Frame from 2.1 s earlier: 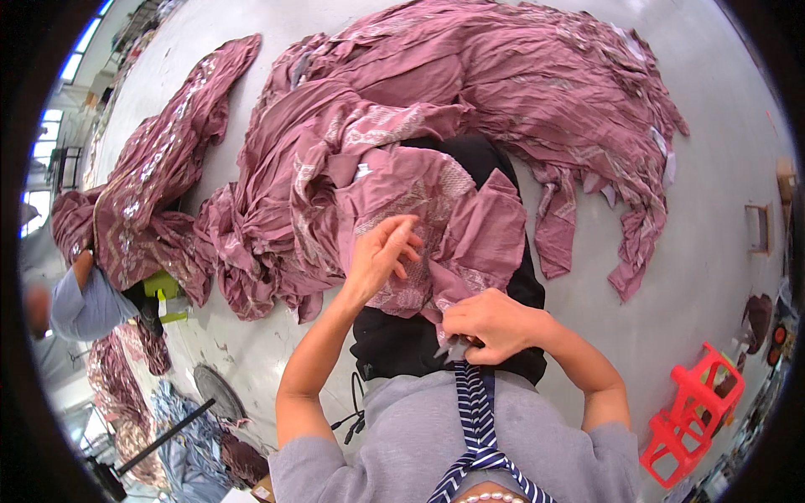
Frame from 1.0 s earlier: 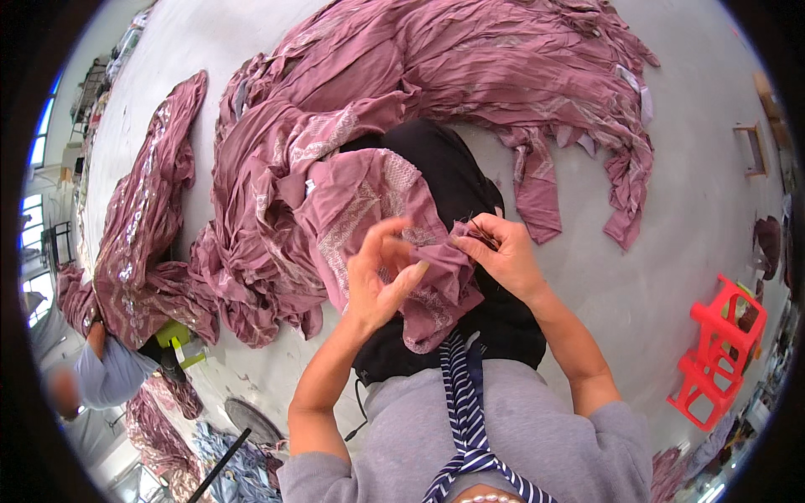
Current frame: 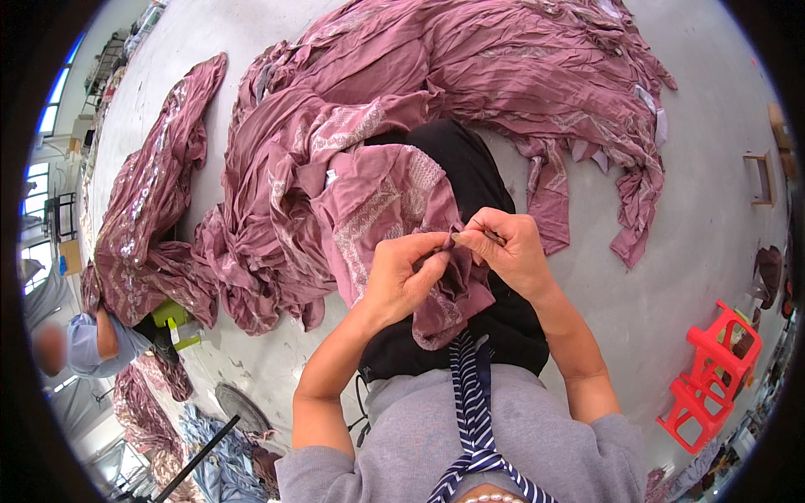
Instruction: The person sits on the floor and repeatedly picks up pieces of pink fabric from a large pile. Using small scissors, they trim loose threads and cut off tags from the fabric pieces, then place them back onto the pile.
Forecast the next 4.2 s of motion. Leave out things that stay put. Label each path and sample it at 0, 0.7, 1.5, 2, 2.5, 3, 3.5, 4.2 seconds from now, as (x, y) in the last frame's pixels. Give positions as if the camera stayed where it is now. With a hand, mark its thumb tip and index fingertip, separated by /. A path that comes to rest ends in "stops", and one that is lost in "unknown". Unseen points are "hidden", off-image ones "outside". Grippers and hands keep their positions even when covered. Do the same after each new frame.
small thread scissors: (491, 236) (484, 229) (467, 233) (501, 215) (524, 219) (524, 213) (508, 221) (520, 226)
pink embroidered garment: (387, 219) (375, 203) (377, 208) (376, 209) (379, 203) (379, 201) (383, 199) (365, 211)
left hand: (444, 260)/(450, 241) (426, 223)/(428, 218) (437, 239)/(441, 228) (438, 240)/(443, 231) (448, 233)/(453, 222) (458, 228)/(470, 224) (472, 230)/(481, 232) (479, 224)/(492, 222)
right hand: (458, 235)/(468, 243) (478, 233)/(489, 214) (463, 242)/(475, 226) (489, 222)/(499, 200) (494, 221)/(494, 227) (514, 215)/(523, 201) (513, 225)/(521, 213) (504, 230)/(509, 209)

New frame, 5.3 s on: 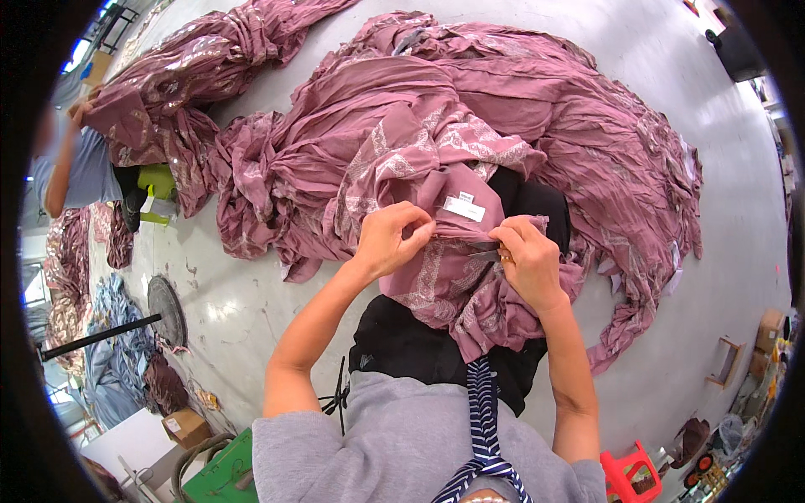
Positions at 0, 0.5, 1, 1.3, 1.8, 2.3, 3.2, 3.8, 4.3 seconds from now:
small thread scissors: (496, 254) (496, 258) (497, 279) (480, 299) (466, 320) (510, 258) (522, 248) (506, 250) (501, 252)
left hand: (427, 228)/(424, 223) (427, 214)/(435, 191) (448, 247)/(451, 268) (467, 249)/(460, 258) (474, 256)/(477, 243) (477, 261)/(479, 244) (479, 265)/(481, 247) (473, 274)/(475, 248) (473, 274)/(474, 247)
right hand: (503, 245)/(499, 234) (504, 252)/(501, 242) (507, 271)/(507, 259) (491, 288)/(491, 273) (476, 311)/(481, 292) (509, 268)/(523, 258) (516, 256)/(530, 251) (503, 256)/(518, 251) (498, 258)/(513, 252)

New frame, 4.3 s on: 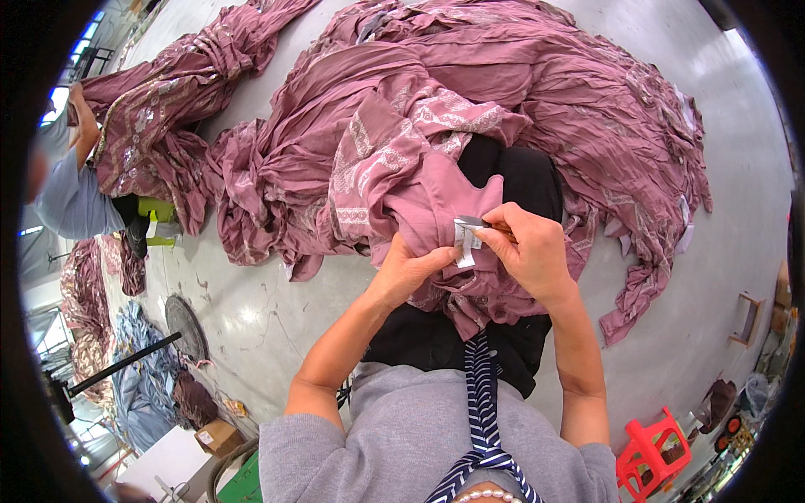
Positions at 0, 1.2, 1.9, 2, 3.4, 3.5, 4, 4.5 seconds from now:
small thread scissors: (481, 225) (483, 256) (511, 256) (484, 281) (604, 262) (591, 253) (480, 195) (457, 209)
pink embroidered garment: (421, 201) (423, 200) (422, 197) (421, 194) (453, 200) (461, 203) (474, 238) (448, 237)
left hand: (456, 252)/(456, 224) (446, 224)/(455, 209) (421, 208)/(449, 213) (427, 207)/(457, 221) (485, 326)/(483, 312) (480, 337)/(487, 327) (490, 393)/(499, 383) (447, 153)/(441, 145)
right hand: (478, 232)/(494, 224) (480, 268)/(502, 255) (487, 251)/(503, 225) (482, 263)/(491, 239) (589, 248)/(591, 248) (580, 241)/(583, 235) (463, 192)/(466, 179) (460, 210)/(470, 204)

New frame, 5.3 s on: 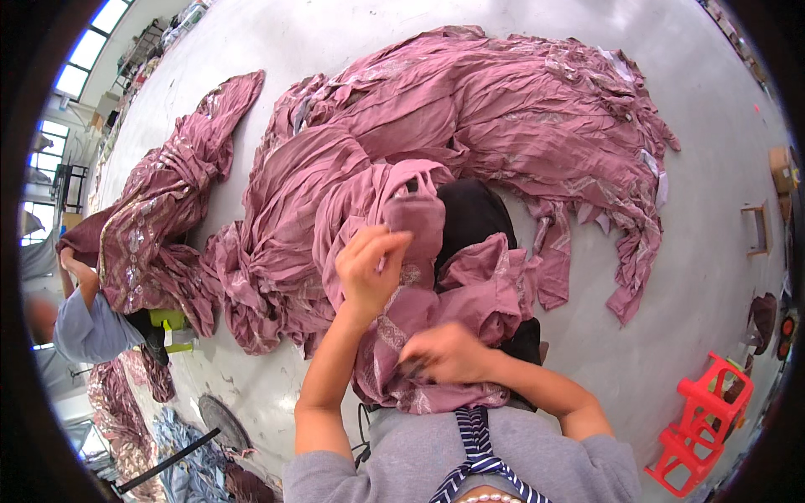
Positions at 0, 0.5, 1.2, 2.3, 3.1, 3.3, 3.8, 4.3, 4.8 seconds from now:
small thread scissors: (413, 367) (500, 245) (473, 276) (549, 230) (498, 300) (518, 309) (612, 241) (591, 175) (581, 242)
pink embroidered garment: (409, 296) (413, 290) (413, 300) (418, 300) (410, 284) (414, 274) (232, 256) (273, 265) (273, 265)
pink embroidered garment with lavender collar: hidden hidden hidden hidden hidden hidden (551, 188) (551, 188) (547, 209)
left hand: (403, 242)/(405, 237) (436, 350)/(442, 339) (408, 296)/(400, 290) (396, 303)/(372, 260) (406, 333)/(427, 276) (405, 317)/(414, 280) (121, 271)/(110, 273) (263, 349)/(253, 335) (300, 284)/(297, 281)
right hand: (416, 365)/(412, 357) (472, 257)/(469, 245) (460, 272)/(449, 251) (534, 232)/(533, 234) (479, 329)/(474, 308) (489, 333)/(482, 305) (606, 234)/(597, 239) (582, 178)/(593, 160) (575, 244)/(584, 243)

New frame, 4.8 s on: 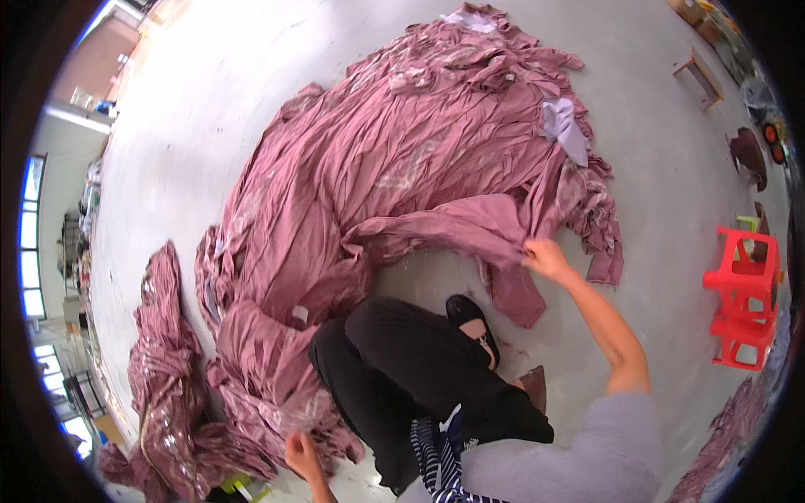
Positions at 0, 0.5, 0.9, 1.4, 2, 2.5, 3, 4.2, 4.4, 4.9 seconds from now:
small thread scissors: (526, 253) (571, 390) (381, 386) (474, 380) (439, 487) (429, 375) (456, 379) (378, 428) (379, 429) (386, 428)
pink embroidered garment with lavender collar: (478, 229) (485, 326) (362, 336) (380, 355) (389, 372) (383, 366) (375, 373) (366, 377) stops
left hand: (305, 436)/(302, 433) (506, 420)/(482, 369) (318, 430)/(316, 402) (381, 427)/(349, 421) (318, 460)/(319, 451) (429, 417)/(400, 404) (376, 421)/(367, 418) (375, 436)/(373, 428) (376, 437)/(375, 429) (367, 442)/(362, 431)
right hand: (521, 259)/(530, 252) (521, 404)/(512, 381) (335, 400)/(306, 358) (452, 385)/(453, 369) (446, 479)/(430, 480) (434, 369)/(417, 369) (459, 368)/(435, 376) (382, 435)/(381, 423) (383, 435)/(382, 419) (386, 436)/(373, 425)

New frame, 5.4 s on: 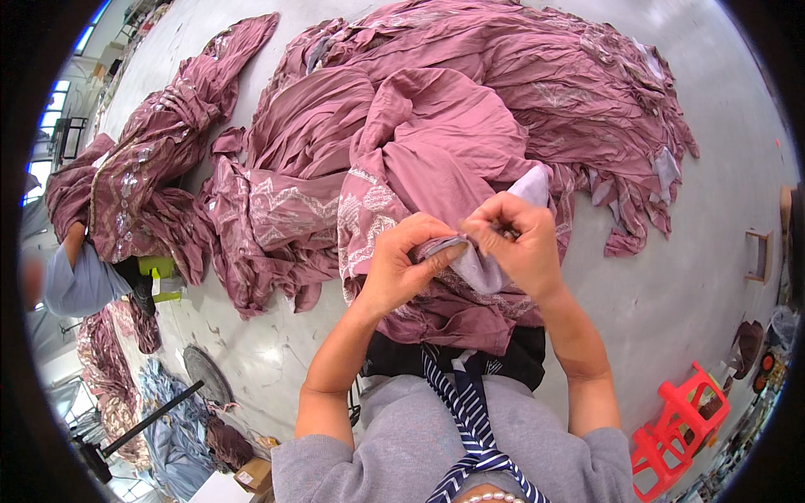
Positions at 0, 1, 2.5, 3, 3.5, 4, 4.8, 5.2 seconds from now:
small thread scissors: (501, 229) (572, 206) (548, 256) (527, 187) (521, 202) (540, 227) (511, 223) (541, 154)
pink embroidered garment with lavender collar: (440, 201) (443, 208) (468, 208) (458, 208) (462, 205) (462, 202) (463, 209) (441, 211)
left hand: (458, 254)/(456, 237) (405, 273)/(406, 259) (446, 251)/(437, 243) (417, 195)/(425, 178) (447, 231)/(447, 213) (446, 232)/(449, 219) (440, 229)/(446, 202) (360, 162)/(369, 155)
right hand: (467, 232)/(475, 221) (532, 212)/(544, 192) (527, 252)/(534, 246) (503, 191)/(504, 187) (497, 201)/(503, 196) (531, 234)/(548, 222) (510, 204)/(519, 187) (536, 155)/(544, 157)

